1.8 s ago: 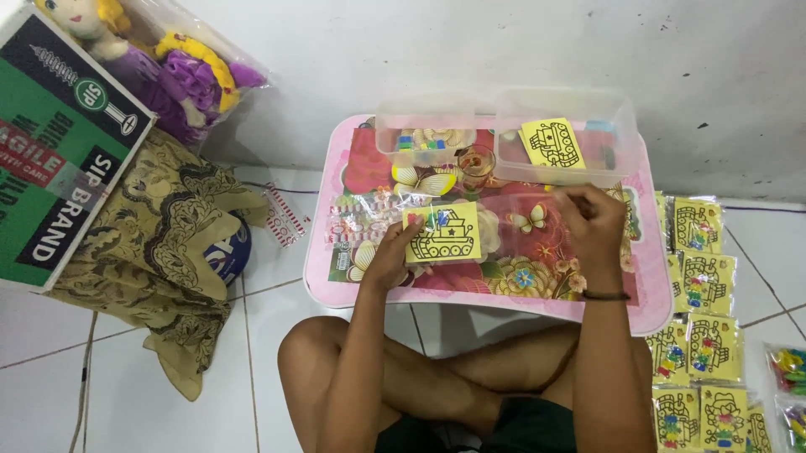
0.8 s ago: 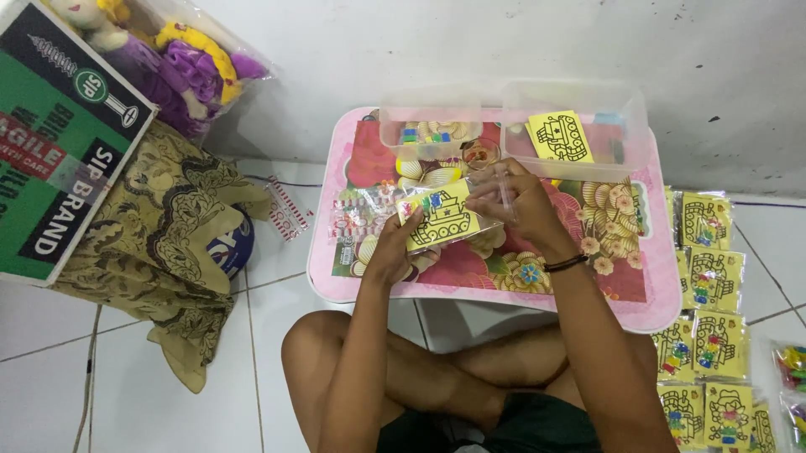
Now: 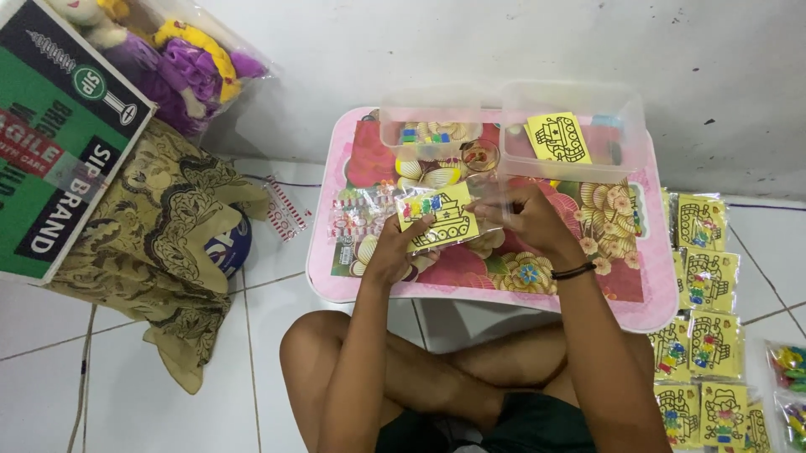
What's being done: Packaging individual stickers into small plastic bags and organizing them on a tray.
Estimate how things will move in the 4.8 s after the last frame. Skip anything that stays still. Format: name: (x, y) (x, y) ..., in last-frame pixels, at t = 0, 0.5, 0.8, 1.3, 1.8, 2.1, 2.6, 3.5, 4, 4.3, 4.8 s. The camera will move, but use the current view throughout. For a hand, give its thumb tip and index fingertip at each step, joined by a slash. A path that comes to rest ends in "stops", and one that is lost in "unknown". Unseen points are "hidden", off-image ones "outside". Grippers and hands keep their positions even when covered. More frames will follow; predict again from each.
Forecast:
clear packet with yellow tank card and colored pieces: (440, 218) (442, 217) (442, 210) (490, 249) (499, 263) (499, 261) (496, 256) (507, 250) (506, 240) stops
left hand: (427, 220)/(428, 220) (429, 218)/(430, 219) (431, 213)/(434, 215) (444, 229)/(452, 205) (476, 235)/(464, 199) (474, 232)/(461, 218) (471, 232)/(471, 207) (477, 230)/(472, 229) (479, 229)/(475, 234) stops
right hand: (473, 210)/(469, 208) (485, 204)/(465, 205) (484, 233)/(507, 183) (515, 238)/(532, 177) (517, 227)/(531, 179) (522, 221)/(532, 193) (518, 225)/(515, 208) (530, 213)/(528, 240) (521, 221)/(528, 235) (518, 229)/(528, 218) (519, 226)/(518, 219)

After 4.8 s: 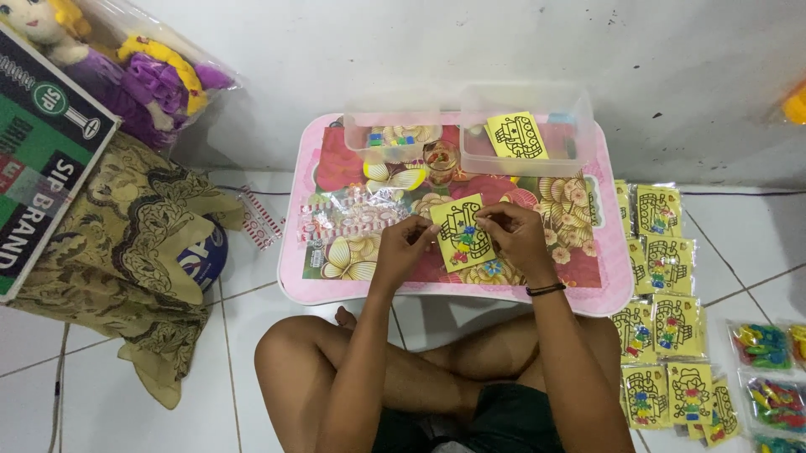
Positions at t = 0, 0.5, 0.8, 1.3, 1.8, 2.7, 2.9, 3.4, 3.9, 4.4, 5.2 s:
clear packet with yellow tank card and colored pieces: (462, 233) (475, 229) (560, 247) (708, 315) (682, 330) (682, 324) stops
small clear plastic bag: hidden hidden hidden hidden hidden (373, 211) (369, 208) (397, 204) (490, 215) (496, 226) (472, 246)
left hand: (438, 228)/(438, 232) (435, 225)/(440, 232) (436, 224)/(441, 231) (436, 226)/(444, 233) (436, 230)/(442, 236) (370, 225)/(361, 195) (369, 227)/(356, 194) (370, 226)/(358, 195) (367, 222)/(363, 205) (483, 245)/(479, 226) (461, 229)/(460, 223)
right hand: (479, 222)/(477, 215) (495, 219)/(490, 211) (582, 240)/(578, 232) (736, 305)/(748, 298) (709, 322)/(727, 308) (452, 220)/(448, 215) (416, 211)/(418, 206) (437, 206)/(434, 199) (528, 206)/(524, 203) (527, 209)/(521, 206) (480, 227)/(476, 222)

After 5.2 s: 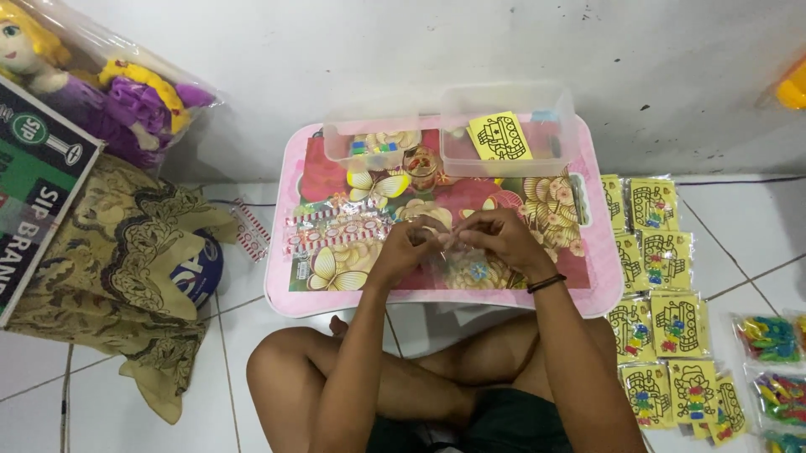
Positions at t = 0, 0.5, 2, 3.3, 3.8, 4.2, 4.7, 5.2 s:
small clear plastic bag: (453, 257) (455, 238) (444, 244) (432, 263) (435, 268) (436, 270) (436, 269) (434, 255)
yellow tank sticker card: (500, 137) (500, 137) (515, 105) (508, 185) (497, 203) (487, 215) (478, 232) (487, 225)
right hand: (460, 238)/(457, 232) (470, 219)/(470, 227) (529, 110)/(533, 99) (536, 196)/(538, 184) (520, 194)/(520, 188) (507, 203)/(506, 197) (494, 219)/(490, 210) (502, 222)/(502, 209)

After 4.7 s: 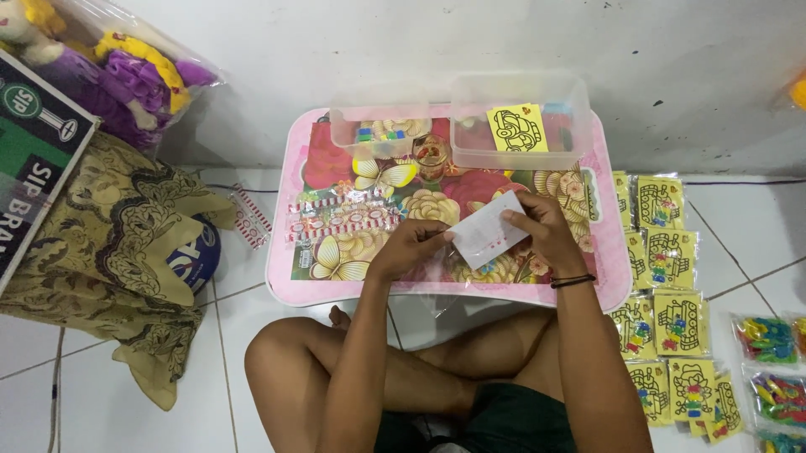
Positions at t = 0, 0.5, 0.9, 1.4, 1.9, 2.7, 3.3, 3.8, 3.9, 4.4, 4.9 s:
small clear plastic bag: (445, 267) (443, 253) (458, 231) (442, 227) (477, 211) (469, 217) (463, 223) (447, 217) (434, 218) (416, 225) (425, 237)
yellow tank sticker card: (489, 230) (498, 223) (513, 213) (481, 222) (486, 206) (462, 219) (450, 228) (430, 225) (418, 225) (405, 230) (415, 239)
left hand: (447, 236)/(454, 240) (446, 228)/(460, 235) (409, 201)/(456, 220) (383, 197)/(440, 202) (441, 226)/(450, 212) (444, 229)/(445, 220) (448, 237)/(449, 222) (422, 240)/(425, 226) (412, 244)/(414, 230) (398, 241)/(402, 233) (402, 249)/(404, 239)
right hand: (506, 218)/(502, 208) (514, 221)/(514, 208) (534, 213)/(536, 203) (512, 241)/(504, 229) (500, 213)/(523, 182) (497, 214)/(497, 203) (499, 218)/(489, 213) (534, 197)/(524, 209) (531, 196)/(523, 208) (475, 144)/(480, 151) (394, 124)/(390, 120)

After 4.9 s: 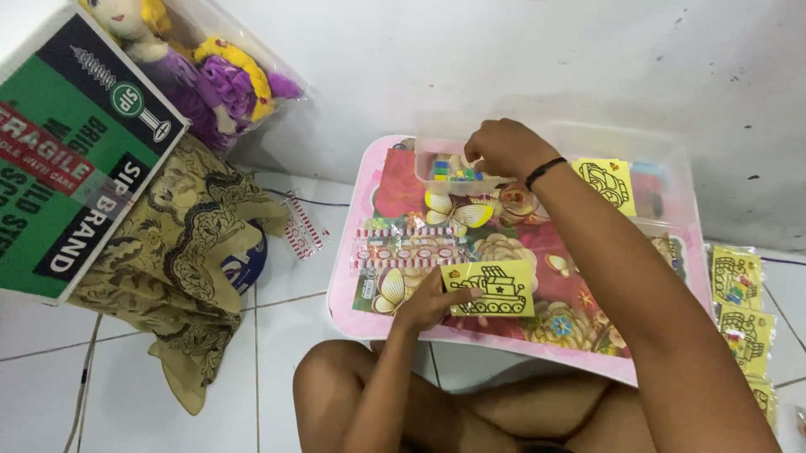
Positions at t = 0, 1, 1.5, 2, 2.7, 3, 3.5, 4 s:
small clear plastic bag: (500, 288) (501, 283) (498, 280) (492, 279) (517, 289) (517, 291) (523, 298) (523, 301)
yellow tank sticker card: (489, 288) (490, 284) (485, 281) (480, 281) (500, 290) (500, 290) (509, 298) (511, 300)
strip of small colored pieces: hidden (458, 170) (515, 159) (575, 282) (580, 288) (581, 290) (567, 290) (541, 292)
left hand: (475, 297)/(476, 286) (480, 294)/(486, 283) (475, 290)/(475, 278) (474, 282)/(471, 277) (500, 291)/(493, 287) (500, 291)/(495, 288) (507, 307)/(507, 293) (503, 303)/(507, 290)
right hand: (478, 166)/(474, 161) (470, 172)/(467, 170) (519, 167)/(520, 163) (576, 289)/(572, 282) (584, 290)/(578, 289) (586, 295)/(582, 295) (561, 294)/(567, 295) (534, 305)/(539, 279)

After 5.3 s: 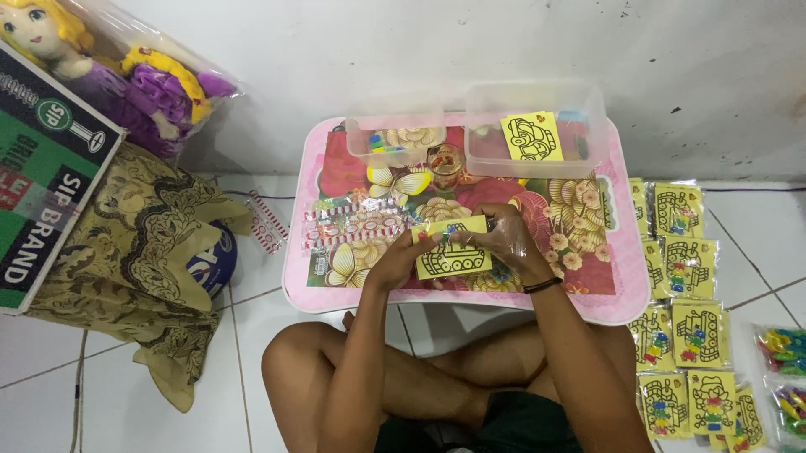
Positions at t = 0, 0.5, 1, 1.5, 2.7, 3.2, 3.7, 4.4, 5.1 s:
small clear plastic bag: (465, 245) (458, 234) (454, 235) (456, 235) (456, 228) (457, 231) (458, 232) (457, 226) (453, 223)
yellow tank sticker card: (452, 247) (444, 237) (441, 239) (443, 238) (439, 233) (440, 235) (444, 235) (444, 230) (439, 228)
strip of small colored pieces: (442, 234) (432, 226) (428, 226) (430, 226) (427, 221) (428, 223) (431, 225) (433, 217) (425, 220)
thin wooden stick: hidden hidden hidden hidden (535, 216) (522, 222) (496, 227) hidden hidden
left hand: (438, 240)/(445, 234) (421, 227)/(429, 223) (421, 228)/(429, 219) (421, 228)/(427, 222) (417, 224)/(424, 219) (419, 224)/(423, 223) (427, 225)/(432, 225) (425, 221)/(428, 224) (441, 240)/(436, 218)
right hand: (454, 239)/(471, 234) (479, 174)/(460, 161) (464, 171)/(459, 172) (462, 174)/(462, 174) (555, 217)/(557, 215) (536, 223)/(539, 216) (506, 231)/(501, 221) (477, 230)/(480, 224) (527, 200)/(481, 209)

